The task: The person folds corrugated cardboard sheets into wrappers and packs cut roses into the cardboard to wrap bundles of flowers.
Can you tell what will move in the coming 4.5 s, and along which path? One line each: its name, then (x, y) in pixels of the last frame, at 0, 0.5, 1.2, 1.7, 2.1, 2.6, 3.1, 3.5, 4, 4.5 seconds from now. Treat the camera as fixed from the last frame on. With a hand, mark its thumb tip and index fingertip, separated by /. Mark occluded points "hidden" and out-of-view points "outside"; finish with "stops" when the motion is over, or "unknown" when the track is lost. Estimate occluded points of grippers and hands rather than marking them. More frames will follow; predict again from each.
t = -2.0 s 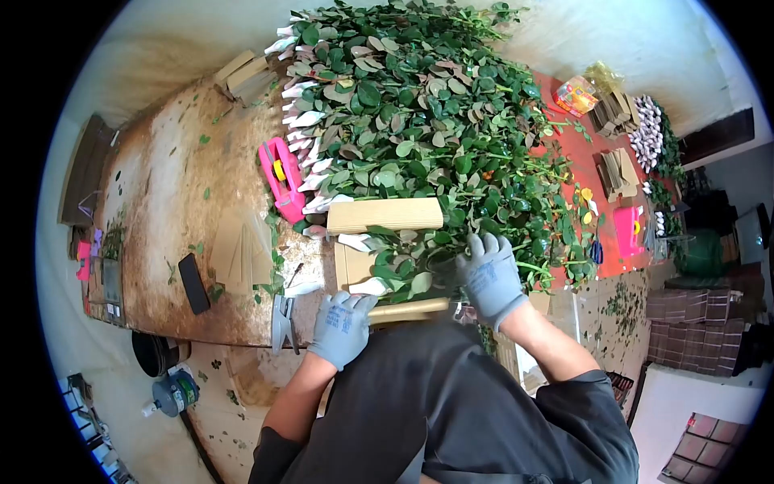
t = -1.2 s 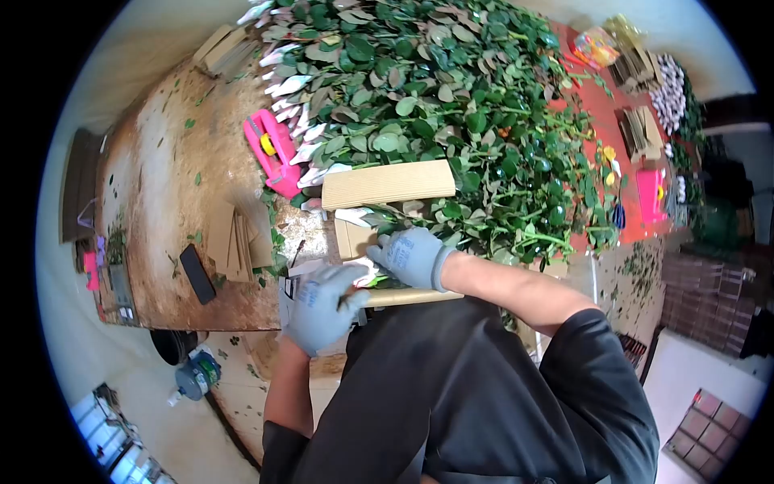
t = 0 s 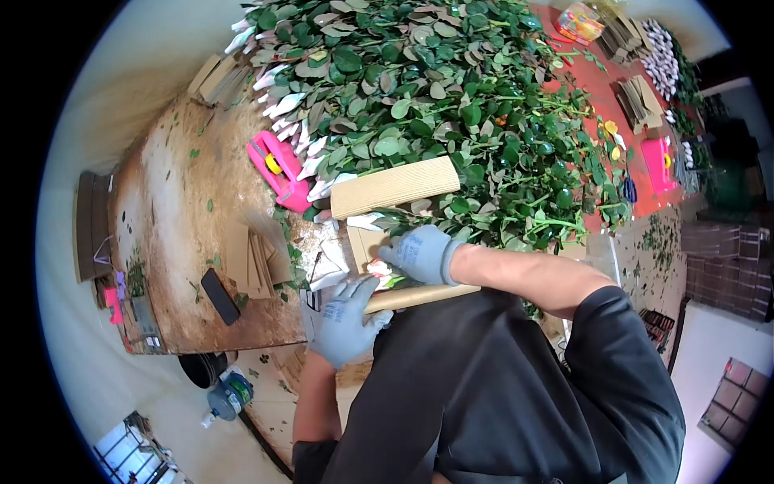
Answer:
leafy pink rose: (380, 224) (380, 224) (387, 223) (388, 231) (388, 247) (383, 251) (383, 248) (377, 252) hidden hidden
left hand: (384, 314)/(375, 280) (384, 316)/(381, 280) (383, 311)/(387, 282) (383, 309)/(385, 284) (383, 311)/(384, 284) (392, 311)/(384, 278) (358, 260)/(354, 255) (331, 291)/(323, 268) (392, 309)/(386, 267) (391, 308)/(387, 267)
right hand: (402, 265)/(381, 251) (402, 269)/(385, 254) (423, 230)/(418, 216) (437, 239)/(435, 226) (433, 242)/(428, 232) (397, 249)/(382, 239) (396, 240)/(379, 231) (397, 249)/(385, 241) (372, 218)/(360, 201) (411, 132)/(411, 129)

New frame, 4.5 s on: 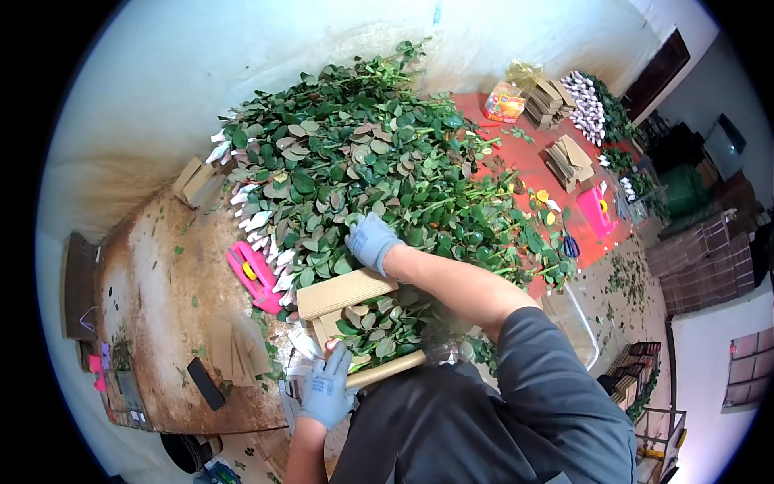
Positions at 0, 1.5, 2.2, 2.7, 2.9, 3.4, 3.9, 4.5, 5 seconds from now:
leafy pink rose: (321, 258) (336, 328) (337, 328) (330, 330) hidden hidden hidden hidden hidden
left hand: (355, 388)/(348, 355) (354, 387)/(345, 353) (303, 345)/(304, 340) (342, 365)/(345, 347) stops
right hand: (357, 243)/(358, 240) (350, 329)/(342, 319) (351, 325)/(342, 318) (351, 335)/(342, 323) (336, 337)/(330, 322) (368, 263)/(368, 259) (354, 219)/(350, 216) (363, 226)/(361, 219) (369, 217)/(363, 205)

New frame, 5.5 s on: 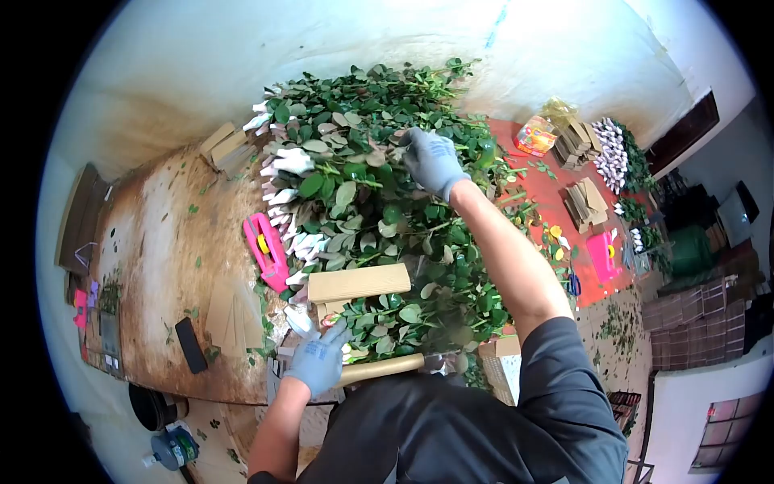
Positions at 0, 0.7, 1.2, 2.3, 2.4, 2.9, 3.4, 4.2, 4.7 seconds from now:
leafy pink rose: (345, 168) (353, 192) (330, 167) (339, 306) stops
left hand: (338, 356)/(346, 334) (339, 354)/(349, 333) (339, 356)/(346, 334) (340, 353)/(346, 336) (340, 349)/(346, 333) (319, 320)/(318, 311) (284, 332)/(282, 328) (340, 340)/(343, 316) (335, 342)/(341, 318)
right hand: (407, 160)/(407, 150) (398, 202)/(395, 195) (432, 162)/(425, 149) (355, 318)/(351, 309) (353, 318)/(354, 311) (355, 315)/(355, 308) (353, 311)/(350, 303) (374, 325)/(369, 317) (416, 307)/(415, 304)

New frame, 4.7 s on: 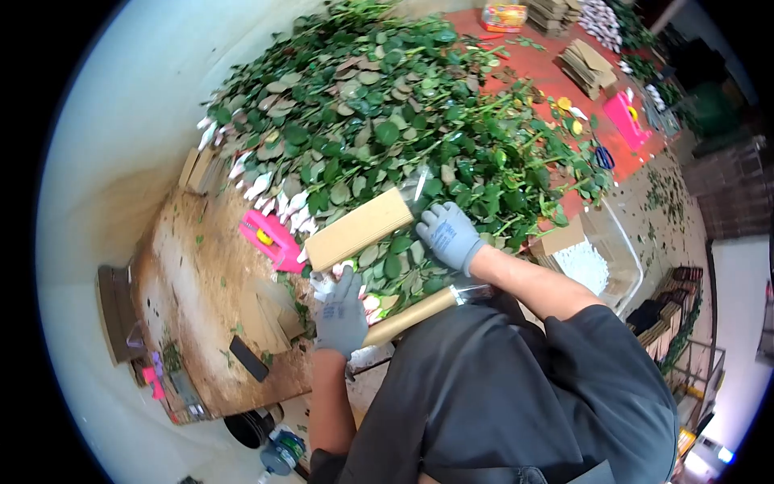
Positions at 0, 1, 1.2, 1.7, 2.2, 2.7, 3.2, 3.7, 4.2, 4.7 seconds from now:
corrugated cardboard wrapper with curled ends: (381, 266) (380, 290) (383, 296) (378, 281) stops
large flat cardboard sheet: hidden hidden hidden hidden hidden hidden hidden hidden (372, 347) (375, 280)
leafy pink rose: (346, 267) (346, 267) (346, 267) (346, 267) (341, 268) (345, 268) (345, 268) (346, 267) (311, 302) hidden
left hand: (358, 303)/(355, 277) (380, 362)/(363, 345) (372, 376)/(344, 354) (303, 350)/(300, 331) (370, 311)/(363, 293) (369, 311)/(367, 290) (345, 333)/(341, 315) (365, 369)/(360, 362) (357, 360)/(353, 362) (373, 309)/(370, 293)
right hand: (428, 236)/(428, 233) (411, 332)/(400, 319) (410, 368)/(391, 340) (378, 334)/(371, 317) (358, 270)/(361, 264) (359, 268)/(360, 262) (370, 280)/(365, 272) (372, 271)/(366, 264) (396, 387)/(366, 352) (362, 255)/(355, 248)

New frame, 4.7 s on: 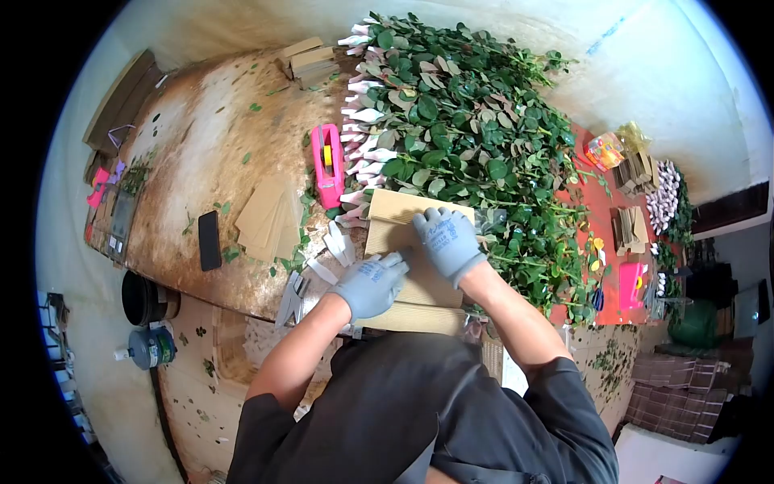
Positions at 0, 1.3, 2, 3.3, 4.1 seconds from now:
small cardboard divider: hidden hidden (267, 219) (268, 215) (303, 211)
bunch of white bud sleeves: (334, 252) (339, 256) (339, 287) hidden hidden
left hand: (397, 284)/(401, 270) (335, 278)/(349, 247) (344, 288)/(342, 280) (276, 224)/(247, 192) (335, 228)/(313, 196)
right hand: (425, 237)/(423, 227) (403, 260)/(396, 240) stops

